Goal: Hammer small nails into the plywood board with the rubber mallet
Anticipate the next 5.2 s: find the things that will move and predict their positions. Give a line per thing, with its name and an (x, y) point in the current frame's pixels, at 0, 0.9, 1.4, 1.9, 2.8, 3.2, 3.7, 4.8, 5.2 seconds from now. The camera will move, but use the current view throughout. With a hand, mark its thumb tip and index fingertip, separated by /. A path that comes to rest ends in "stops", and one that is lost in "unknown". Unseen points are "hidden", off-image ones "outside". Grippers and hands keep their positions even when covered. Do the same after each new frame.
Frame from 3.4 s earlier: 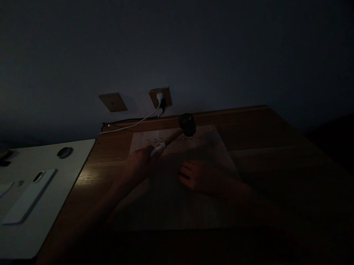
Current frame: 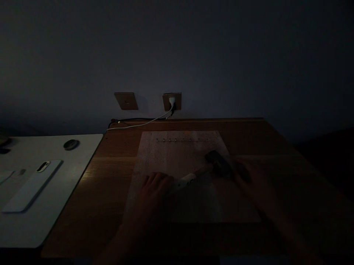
plywood board: (185, 172) (214, 168) (261, 163) (240, 162) (187, 168) stops
left hand: (169, 189)/(170, 180) (174, 189)/(181, 175) (228, 188)/(230, 171) (195, 179)/(200, 167) (151, 153)/(155, 145) (165, 137)/(167, 132) (162, 141)/(162, 138) (165, 138)/(170, 138) (166, 138)/(168, 138)
right hand: (234, 170)/(231, 161) (268, 181)/(265, 183) unknown

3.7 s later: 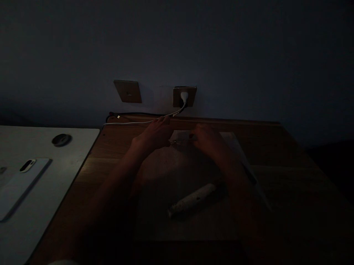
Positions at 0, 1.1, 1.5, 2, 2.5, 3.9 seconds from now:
left hand: (168, 142)/(168, 138) (172, 140)/(177, 140) (173, 140)/(174, 140) (176, 146)/(176, 149) (177, 147)/(177, 148) (183, 144)/(179, 145)
right hand: (192, 139)/(190, 139) (185, 140)/(180, 141) (184, 140)/(178, 142) (189, 140)/(180, 139) (204, 139)/(200, 137) (197, 147)/(196, 144)

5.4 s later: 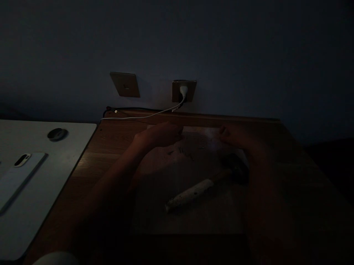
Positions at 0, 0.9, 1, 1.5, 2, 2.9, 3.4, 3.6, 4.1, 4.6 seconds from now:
plywood board: (196, 174) (196, 174) (196, 174) (196, 174) (196, 174) (172, 179) (123, 174) (125, 174) (176, 180) (191, 179)
left hand: (182, 138)/(179, 137) (147, 171)/(147, 163) (149, 176)/(152, 169) (178, 163)/(182, 164) (172, 153)/(176, 153) (105, 195)/(111, 182) (47, 187)/(49, 184) (51, 187)/(53, 184) (109, 199)/(115, 188) (149, 203)/(150, 191)
right hand: (220, 137)/(219, 138) (243, 124)/(243, 112) unknown

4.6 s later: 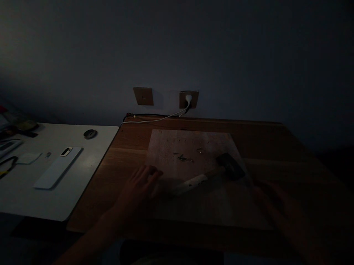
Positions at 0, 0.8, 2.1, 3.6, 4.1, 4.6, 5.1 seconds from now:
rubber mallet with black head: (206, 177) (167, 153) (177, 144) (204, 143) (181, 135) (164, 140) (165, 142)
left hand: (161, 186)/(162, 177) (154, 173)/(156, 176) (168, 159)/(160, 167) (187, 153)/(181, 154) (170, 147)/(163, 152) (156, 152)/(149, 158) (157, 155)/(151, 161)
right hand: (257, 187)/(256, 184) (211, 154)/(205, 154) (219, 142)/(220, 144) (219, 144)/(224, 131) (201, 153)/(194, 156) unknown

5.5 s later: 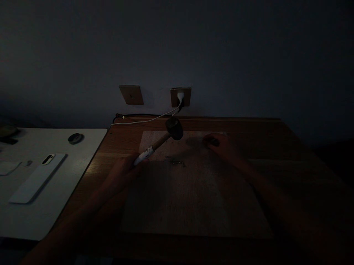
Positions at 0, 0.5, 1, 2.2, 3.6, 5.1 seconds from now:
rubber mallet with black head: (154, 148) (161, 147) (181, 142) (177, 146) (158, 146) (174, 148)
left hand: (147, 161)/(142, 167) (154, 159)/(148, 166) (173, 153)/(165, 159) (169, 157)/(162, 161) (151, 158)/(146, 164) (164, 159)/(159, 162)
right hand: (205, 143)/(202, 142) (204, 143)/(201, 137) (203, 142)/(203, 140) (207, 151)/(202, 151) (198, 142)/(193, 142) (205, 144)/(202, 140)

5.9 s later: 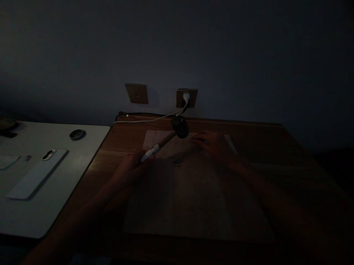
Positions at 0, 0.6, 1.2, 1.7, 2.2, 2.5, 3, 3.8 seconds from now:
rubber mallet with black head: (160, 145) (159, 146) (160, 147) (164, 146) (170, 148) (160, 146) (151, 146) (151, 147)
left hand: (153, 158)/(147, 165) (153, 158)/(147, 165) (153, 159)/(147, 165) (156, 158)/(150, 164) (158, 161)/(153, 164) (153, 159)/(147, 165) (144, 158)/(139, 165) (143, 160)/(139, 165)
right hand: (194, 141)/(189, 142) (193, 141)/(188, 142) (194, 145)/(189, 143) (191, 144)/(189, 137) (202, 144)/(201, 130) (192, 156)/(185, 156) (182, 159)/(175, 159) (187, 144)/(181, 142)

